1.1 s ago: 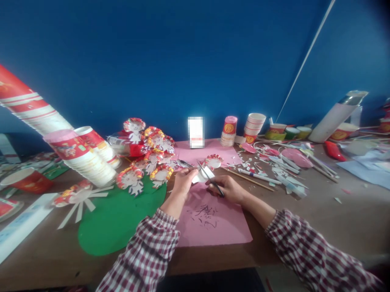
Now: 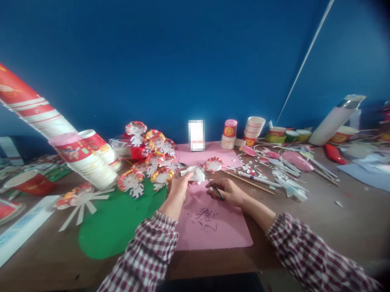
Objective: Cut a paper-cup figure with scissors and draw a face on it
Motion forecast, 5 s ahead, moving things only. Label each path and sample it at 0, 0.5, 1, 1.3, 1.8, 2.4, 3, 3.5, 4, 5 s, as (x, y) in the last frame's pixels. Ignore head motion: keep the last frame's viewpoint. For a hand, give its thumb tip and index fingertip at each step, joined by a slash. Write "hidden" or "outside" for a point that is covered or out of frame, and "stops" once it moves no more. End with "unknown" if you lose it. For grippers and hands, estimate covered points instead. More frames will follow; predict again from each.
left hand: (195, 171)/(191, 167) (195, 169)/(191, 168) (198, 171)/(195, 171) (199, 171)/(195, 169) (200, 172)/(196, 171) (200, 172)/(195, 173) (200, 173)/(196, 172) (200, 173)/(197, 175) stops

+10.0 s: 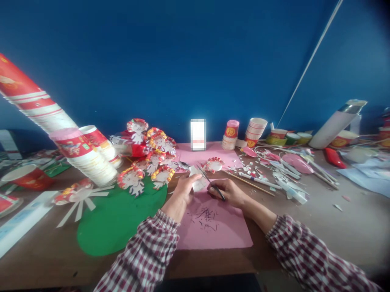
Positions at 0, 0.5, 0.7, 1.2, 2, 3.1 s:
black-handled scissors: (211, 183) (211, 183) (211, 184) (212, 185) (211, 184) (221, 173)
right hand: (208, 190)/(210, 196) (209, 190)/(213, 196) (209, 190)/(213, 195) (210, 188)/(208, 190) (208, 190)/(210, 194) (217, 175)/(217, 180)

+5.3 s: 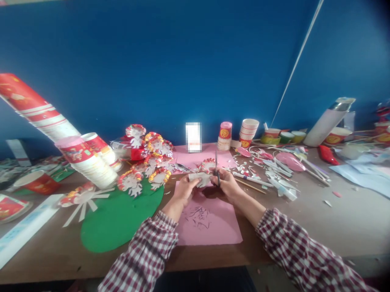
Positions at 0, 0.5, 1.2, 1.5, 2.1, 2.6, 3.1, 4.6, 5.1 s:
white paper-cup cutout: (200, 178) (198, 174) (196, 172) (199, 176) (200, 172) (195, 168) (192, 167) (197, 169) (186, 165)
black-handled scissors: (217, 171) (214, 172) (216, 172) (218, 171) (217, 172) (211, 172) (209, 176) (213, 172) (206, 183)
left hand: (202, 178)/(201, 175) (204, 177)/(202, 175) (201, 176)/(199, 174) (205, 180)/(202, 176) (203, 177)/(201, 174) (198, 174)/(195, 171) (195, 173)/(193, 171) (193, 172)/(190, 172) (184, 168)/(180, 170)
right hand: (210, 178)/(210, 170) (207, 181)/(206, 172) (209, 175)/(208, 171) (210, 174)/(209, 169) (209, 175)/(208, 170) (206, 180)/(203, 174) (204, 184)/(202, 178) (208, 176)/(206, 174) (205, 186)/(202, 186)

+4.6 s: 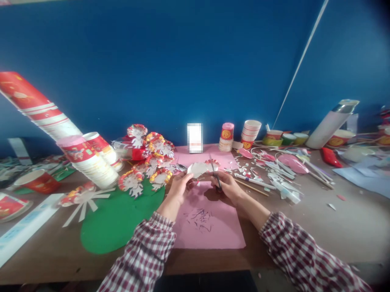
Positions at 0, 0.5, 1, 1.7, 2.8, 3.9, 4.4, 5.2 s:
white paper-cup cutout: (199, 170) (188, 165) (196, 169) stops
black-handled scissors: (215, 174) (208, 184) stops
left hand: (195, 173)/(191, 173) (186, 168)/(182, 171) (192, 172)/(191, 170) (194, 173)/(192, 171) (194, 173)/(193, 171) (193, 173)/(192, 172) stops
right hand: (210, 177)/(208, 176) (208, 187)/(204, 187) stops

